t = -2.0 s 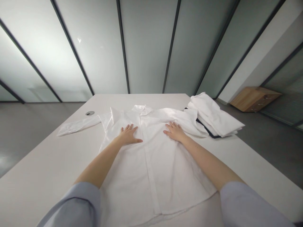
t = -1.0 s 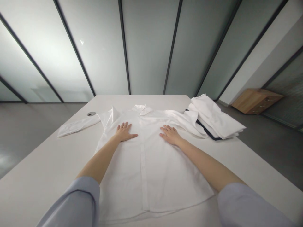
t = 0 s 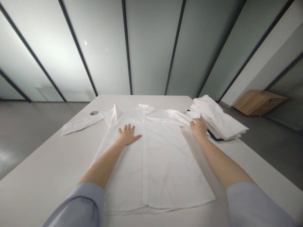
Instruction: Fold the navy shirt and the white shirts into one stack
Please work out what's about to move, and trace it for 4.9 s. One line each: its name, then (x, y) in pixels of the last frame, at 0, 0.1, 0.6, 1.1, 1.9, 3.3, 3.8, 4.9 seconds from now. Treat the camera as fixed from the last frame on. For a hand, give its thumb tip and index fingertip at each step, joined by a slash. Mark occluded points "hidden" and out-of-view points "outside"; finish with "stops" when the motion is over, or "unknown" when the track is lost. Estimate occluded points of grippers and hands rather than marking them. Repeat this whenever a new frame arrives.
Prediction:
right hand: (191, 122)/(193, 120) (192, 123)/(198, 125) (207, 106)/(207, 106) (161, 128)/(158, 127) (161, 134)/(162, 123) (170, 128)/(169, 129) (170, 130)/(169, 131) (171, 134)/(169, 134)

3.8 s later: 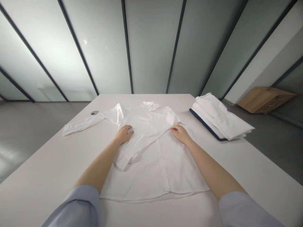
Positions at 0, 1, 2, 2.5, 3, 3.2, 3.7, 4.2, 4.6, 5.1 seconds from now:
white long-sleeved shirt: (152, 146) (152, 150) (154, 152) (153, 151) (154, 151) (153, 152) (156, 151) (156, 149) (154, 153) (154, 155)
left hand: (132, 132)/(132, 128) (118, 120)/(114, 118) (146, 135)/(148, 131) (145, 134)/(146, 129) (145, 135)/(146, 130) (143, 134)/(146, 130) (131, 129)/(135, 126) (125, 127)/(127, 121) (125, 123)/(125, 124) (137, 127)/(134, 121)
right hand: (172, 130)/(170, 130) (172, 133)/(170, 133) (158, 124)/(159, 121) (165, 121)/(161, 120) (155, 125)/(155, 120) (152, 126)/(154, 126) (190, 144)/(191, 147) (188, 133)/(186, 131) (177, 144)/(177, 137) (170, 130)/(170, 124)

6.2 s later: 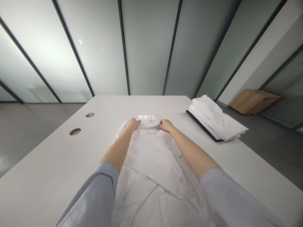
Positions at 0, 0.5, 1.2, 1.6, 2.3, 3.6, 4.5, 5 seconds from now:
white long-sleeved shirt: (152, 166) (152, 166) (152, 167) (152, 165) (150, 148) (149, 126) (150, 121) (156, 132)
left hand: (139, 122)/(137, 123) (139, 120)/(141, 122) (146, 133)/(145, 127) (155, 142)/(147, 135) (146, 133)/(142, 127) (153, 155)/(145, 139) (114, 139)/(119, 138) (100, 120)/(106, 124)

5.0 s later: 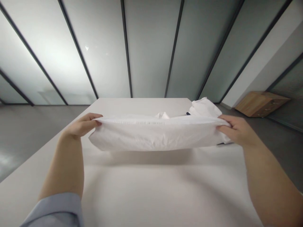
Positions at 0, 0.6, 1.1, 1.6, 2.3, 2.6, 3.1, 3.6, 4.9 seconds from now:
white long-sleeved shirt: (155, 132) (148, 135) (150, 136) (144, 135) (151, 145) (153, 146) (152, 146) (153, 148) (150, 129)
left hand: (103, 121)/(109, 125) (137, 131)/(132, 127) (144, 142)/(145, 134) (151, 142)/(143, 133) (138, 135)/(131, 132) (139, 134)/(139, 130) (134, 132)/(134, 124) (138, 138)/(140, 130) (138, 142)/(140, 134)
right hand: (212, 124)/(210, 127) (158, 129)/(159, 126) (160, 135)/(161, 128) (163, 130)/(164, 125) (170, 131)/(169, 133) (169, 132)/(168, 130) (170, 133)/(167, 126) (171, 138)/(166, 132) (170, 142)/(166, 135)

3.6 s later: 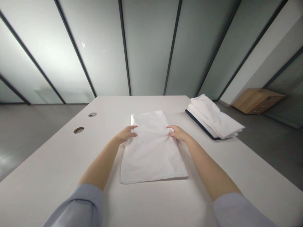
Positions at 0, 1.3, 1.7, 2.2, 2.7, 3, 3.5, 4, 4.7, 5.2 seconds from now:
white long-sleeved shirt: (152, 145) (150, 126) (150, 127) (151, 127) (150, 131) (150, 133) (154, 138) (154, 138) (170, 126) (218, 97)
left hand: (138, 135)/(139, 128) (137, 139)/(140, 132) (132, 134)/(134, 129) (134, 136)/(135, 129) (131, 126)/(130, 128) (136, 131)/(135, 122) (143, 143)/(141, 129) (142, 141)/(140, 128) (138, 134)/(134, 124) (138, 135)/(133, 124)
right hand: (170, 135)/(165, 129) (169, 139)/(165, 132) (168, 140)/(166, 135) (169, 135)/(166, 131) (170, 128)/(171, 128) (168, 132)/(166, 125) (165, 137)/(166, 138) (155, 139)/(158, 137) (172, 127)/(176, 126) (223, 93)/(231, 99)

